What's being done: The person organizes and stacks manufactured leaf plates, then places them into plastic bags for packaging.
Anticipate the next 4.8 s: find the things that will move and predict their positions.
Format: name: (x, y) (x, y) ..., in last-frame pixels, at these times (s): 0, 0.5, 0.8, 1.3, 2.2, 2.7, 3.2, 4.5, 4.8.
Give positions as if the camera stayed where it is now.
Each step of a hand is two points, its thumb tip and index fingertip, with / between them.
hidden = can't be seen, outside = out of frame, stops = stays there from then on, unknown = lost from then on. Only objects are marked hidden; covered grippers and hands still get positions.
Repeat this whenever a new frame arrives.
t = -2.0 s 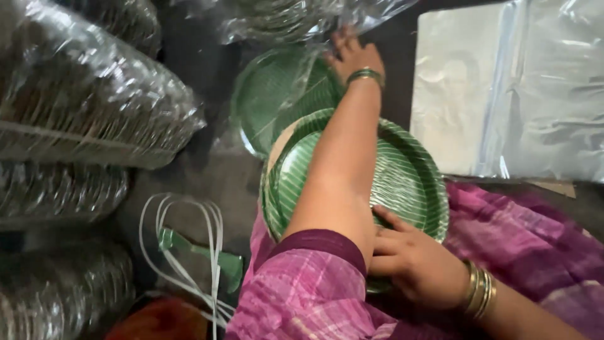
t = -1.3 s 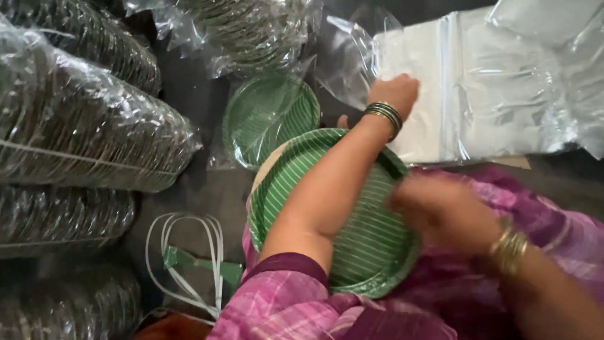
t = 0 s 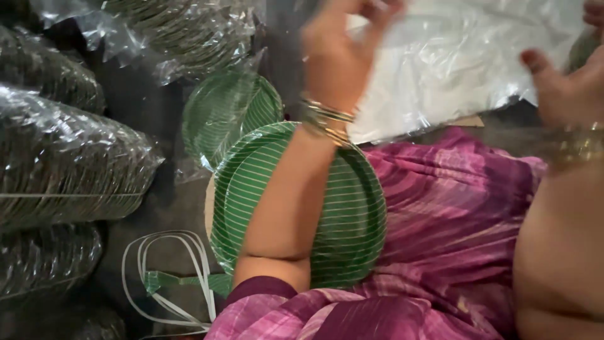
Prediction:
stack of green leaf plates: (297, 206) (297, 206) (297, 206) (297, 206) (297, 206) (297, 206) (297, 206) (360, 199) (380, 208)
clear plastic bag: (453, 61) (492, 69) (474, 65) (437, 78) (475, 77) (509, 40) (381, 51) (363, 81) (411, 122)
left hand: (391, 14)/(386, 5) (560, 50)/(559, 43) (599, 51)/(581, 43) (521, 53)/(518, 48) (483, 44)/(479, 43) (408, 7)/outside (293, 47)/(291, 30) (283, 140)/(283, 111) (296, 158)/(300, 143)
right hand: (533, 62)/(577, 25) (593, 43)/(601, 36) outside/(592, 61) outside (554, 81)/(547, 21) outside (459, 94)/(457, 68) (428, 140)/(420, 125) (471, 168)/(460, 158)

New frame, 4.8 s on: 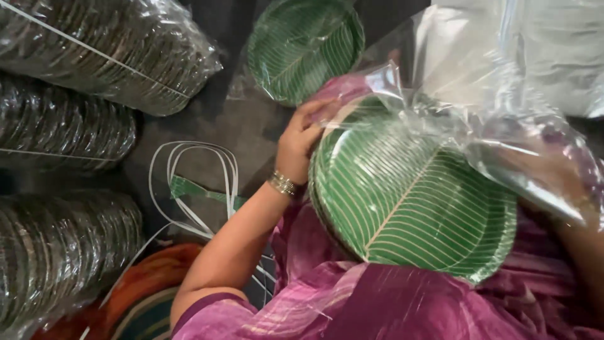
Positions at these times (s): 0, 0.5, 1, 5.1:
stack of green leaf plates: (413, 189) (349, 179) (340, 173) (313, 47)
clear plastic bag: (453, 104) (388, 73) (362, 79) (315, 48)
left hand: (330, 129)/(336, 113) (290, 110)/(292, 94) (272, 106)/(280, 77) (391, 139)/(406, 127)
right hand: (507, 161)/(496, 150) (460, 146)/(449, 112) (444, 98)/(427, 79) unknown

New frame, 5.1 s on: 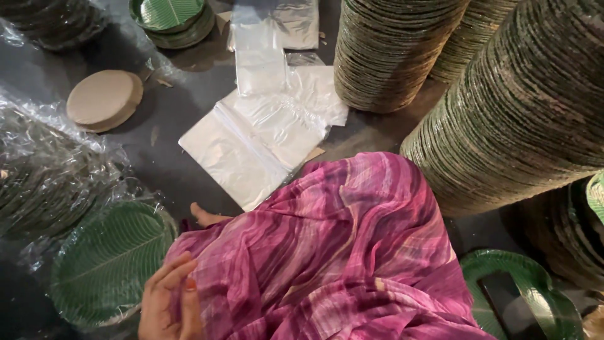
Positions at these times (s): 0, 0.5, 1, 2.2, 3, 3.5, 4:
stack of green leaf plates: hidden (269, 215) (279, 225) (334, 215) (254, 218) (251, 210) (292, 206)
single green leaf plate: hidden hidden hidden (326, 204) (573, 153) (543, 152) hidden
left hand: (189, 280)/(189, 265) (234, 259)/(209, 224) (287, 269)/(255, 243) (258, 264)/(251, 241) (223, 257)/(187, 232) (223, 256)/(186, 229) (233, 232)/(218, 216)

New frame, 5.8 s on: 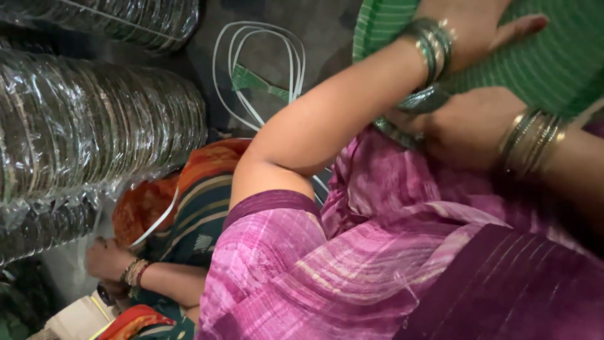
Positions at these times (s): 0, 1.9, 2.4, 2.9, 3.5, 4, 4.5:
stack of green leaf plates: (491, 47) hidden hidden outside (477, 8) outside outside

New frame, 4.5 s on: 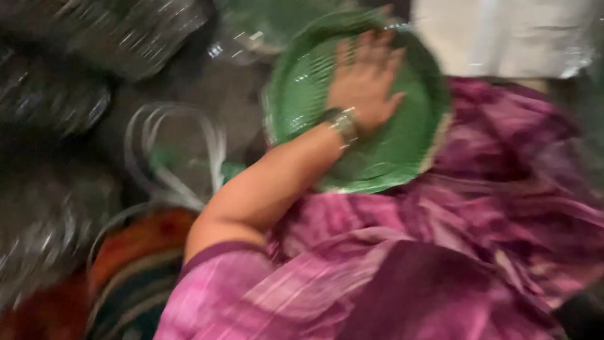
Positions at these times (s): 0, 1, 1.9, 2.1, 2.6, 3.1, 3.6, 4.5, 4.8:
stack of green leaf plates: (357, 102) (333, 165) (447, 128) (443, 127) (380, 114) (391, 129) (373, 123) (354, 132) (354, 132)
small bunch of green leaf plates: hidden (390, 122) (487, 137) (482, 133) (379, 113) (390, 130) (377, 119) (354, 130) (354, 130)
clear plastic bag: hidden hidden hidden hidden hidden hidden hidden (488, 38) (473, 54)
left hand: (397, 94)/(392, 46) (335, 97)/(339, 62) (435, 118)/(466, 43) (429, 117)/(457, 46) (287, 90)/(304, 81) unknown

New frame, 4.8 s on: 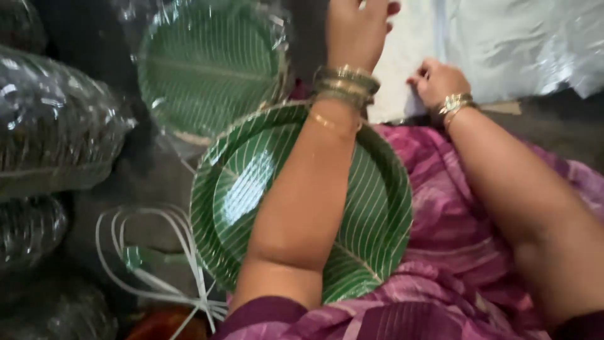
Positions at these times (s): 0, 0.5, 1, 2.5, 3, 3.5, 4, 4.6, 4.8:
clear plastic bag: (434, 57) (435, 63) (434, 56) (465, 46) (439, 58) (451, 67) (452, 58) (479, 36) (452, 65)
left hand: outside outside (443, 69)/(478, 23) (459, 3)/outside (496, 26)/(488, 25) (474, 41)/(468, 45) (438, 2)/(444, 3) outside (503, 40)/(512, 29)
right hand: (404, 83)/(418, 80) (401, 99)/(418, 89) (497, 71)/(489, 83) (458, 64)/(494, 37) (518, 46)/(513, 64) (561, 43)/(545, 31) (473, 101)/(474, 96) (459, 134)/(460, 117) (514, 61)/outside

